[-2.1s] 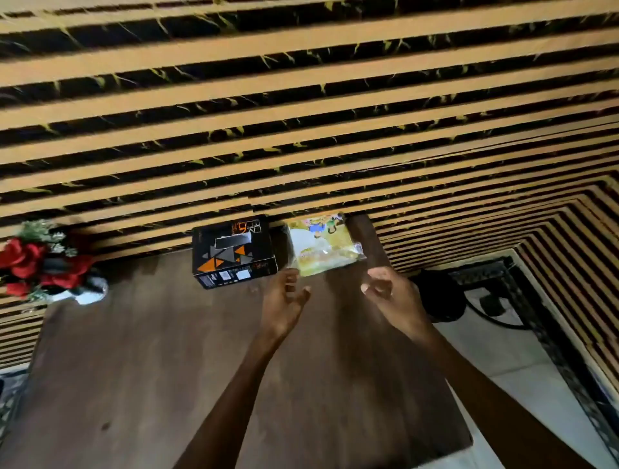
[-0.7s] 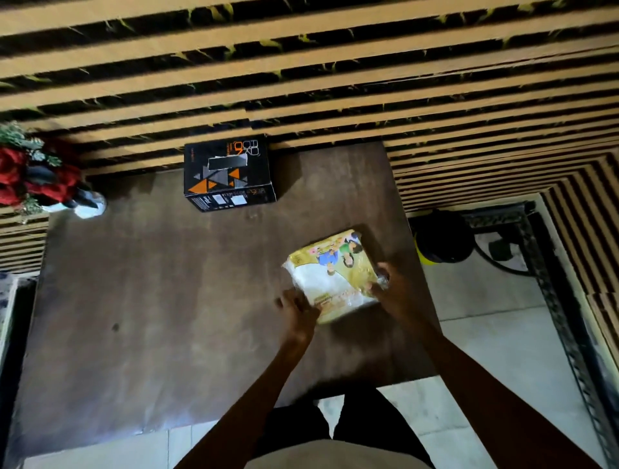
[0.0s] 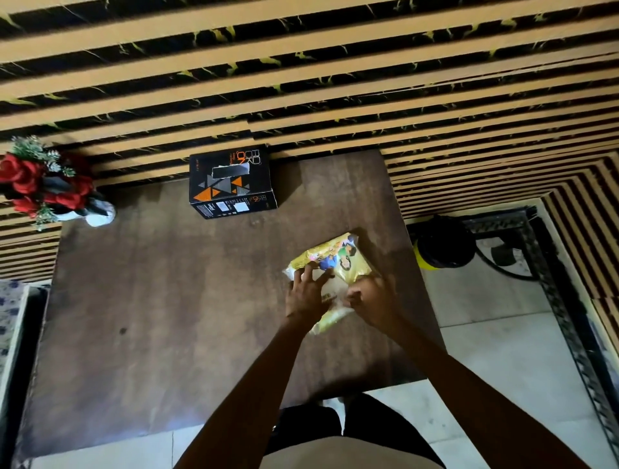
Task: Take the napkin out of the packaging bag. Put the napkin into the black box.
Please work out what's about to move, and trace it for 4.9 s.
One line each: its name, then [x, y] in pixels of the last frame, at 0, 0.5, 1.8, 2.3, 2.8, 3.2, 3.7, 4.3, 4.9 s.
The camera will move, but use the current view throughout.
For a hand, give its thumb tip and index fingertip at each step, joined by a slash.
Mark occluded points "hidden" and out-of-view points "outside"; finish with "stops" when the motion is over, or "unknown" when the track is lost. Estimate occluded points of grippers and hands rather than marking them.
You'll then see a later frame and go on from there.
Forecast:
yellow and clear plastic packaging bag: [331, 274] [342, 277] [351, 277] [348, 280] [340, 285] [311, 274] [331, 259] [363, 250] [363, 250]
stack of white napkins with orange border: [333, 286] [337, 287] [345, 284] [349, 288] [335, 290] [374, 284] [418, 271] [375, 323] [381, 324]
left hand: [332, 302]/[331, 270] [354, 328]/[355, 329] [362, 311]/[358, 311] [344, 285]/[342, 286] [301, 275]/[299, 278] [284, 270]/[268, 271] [301, 263]/[300, 260] [328, 274]/[324, 256] [328, 274]/[315, 250]
right hand: [345, 297]/[350, 304] [389, 323]/[386, 322] unknown

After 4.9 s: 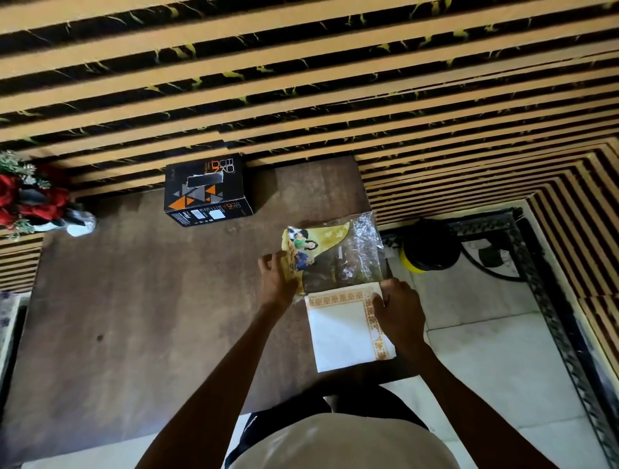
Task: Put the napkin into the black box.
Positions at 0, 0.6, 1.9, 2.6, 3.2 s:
black box with orange triangles: [208, 190] [203, 186] [203, 329] stops
left hand: [298, 278]/[286, 255] [196, 209]/[190, 203] [160, 366]/[149, 349] [222, 372]/[213, 302] [220, 370]/[219, 305]
right hand: [375, 296]/[382, 289] [250, 212]/[254, 208] [239, 354]/[247, 332] [238, 332]/[243, 325] [265, 322]/[268, 314]

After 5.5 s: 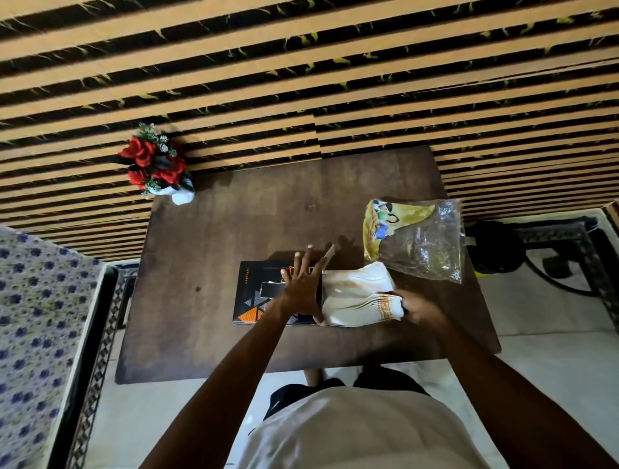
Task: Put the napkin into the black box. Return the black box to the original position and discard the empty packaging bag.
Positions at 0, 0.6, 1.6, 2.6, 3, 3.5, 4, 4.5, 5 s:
stack of white napkins with orange border: [359, 296] [352, 294] [336, 296] hidden hidden hidden hidden hidden hidden
black box with orange triangles: [278, 291] [276, 290] [281, 290] [279, 291] [280, 289] [281, 243] [280, 169] stops
left hand: [325, 325]/[326, 254] [329, 329]/[324, 257] [291, 327]/[301, 260] [319, 312]/[322, 277] [264, 285]/[236, 258] [255, 241]/[247, 232] [260, 166]/[251, 158] [283, 187]/[284, 183] [402, 249]/[396, 234]
right hand: [385, 297]/[374, 297] [364, 298]/[364, 289] [329, 303]/[324, 296] [331, 291]/[332, 285] [316, 284]/[319, 278] [301, 233]/[310, 228] [300, 165]/[313, 155] [332, 196]/[340, 189] [421, 242]/[443, 239]

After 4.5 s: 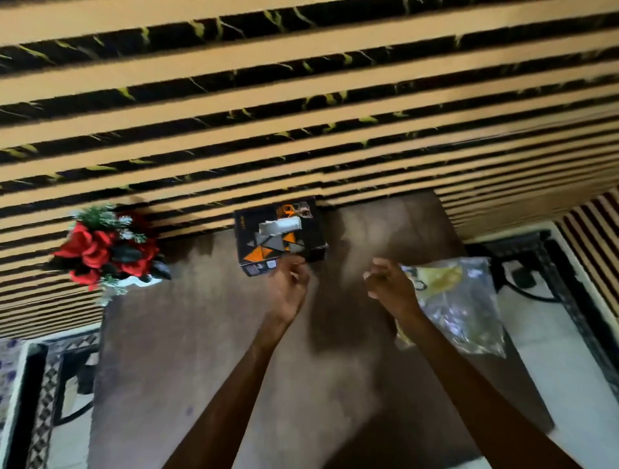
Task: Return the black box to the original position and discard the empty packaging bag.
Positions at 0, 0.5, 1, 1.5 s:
yellow and clear plastic packaging bag: [455, 304] [462, 314] [544, 293] [546, 262]
left hand: [301, 271]/[300, 263] [450, 334]/[434, 310] [560, 316]/[549, 282] [560, 255]/[544, 247]
right hand: [364, 278]/[369, 266] [472, 325]/[485, 311] [567, 293]/[553, 289] [546, 266]/[552, 258]

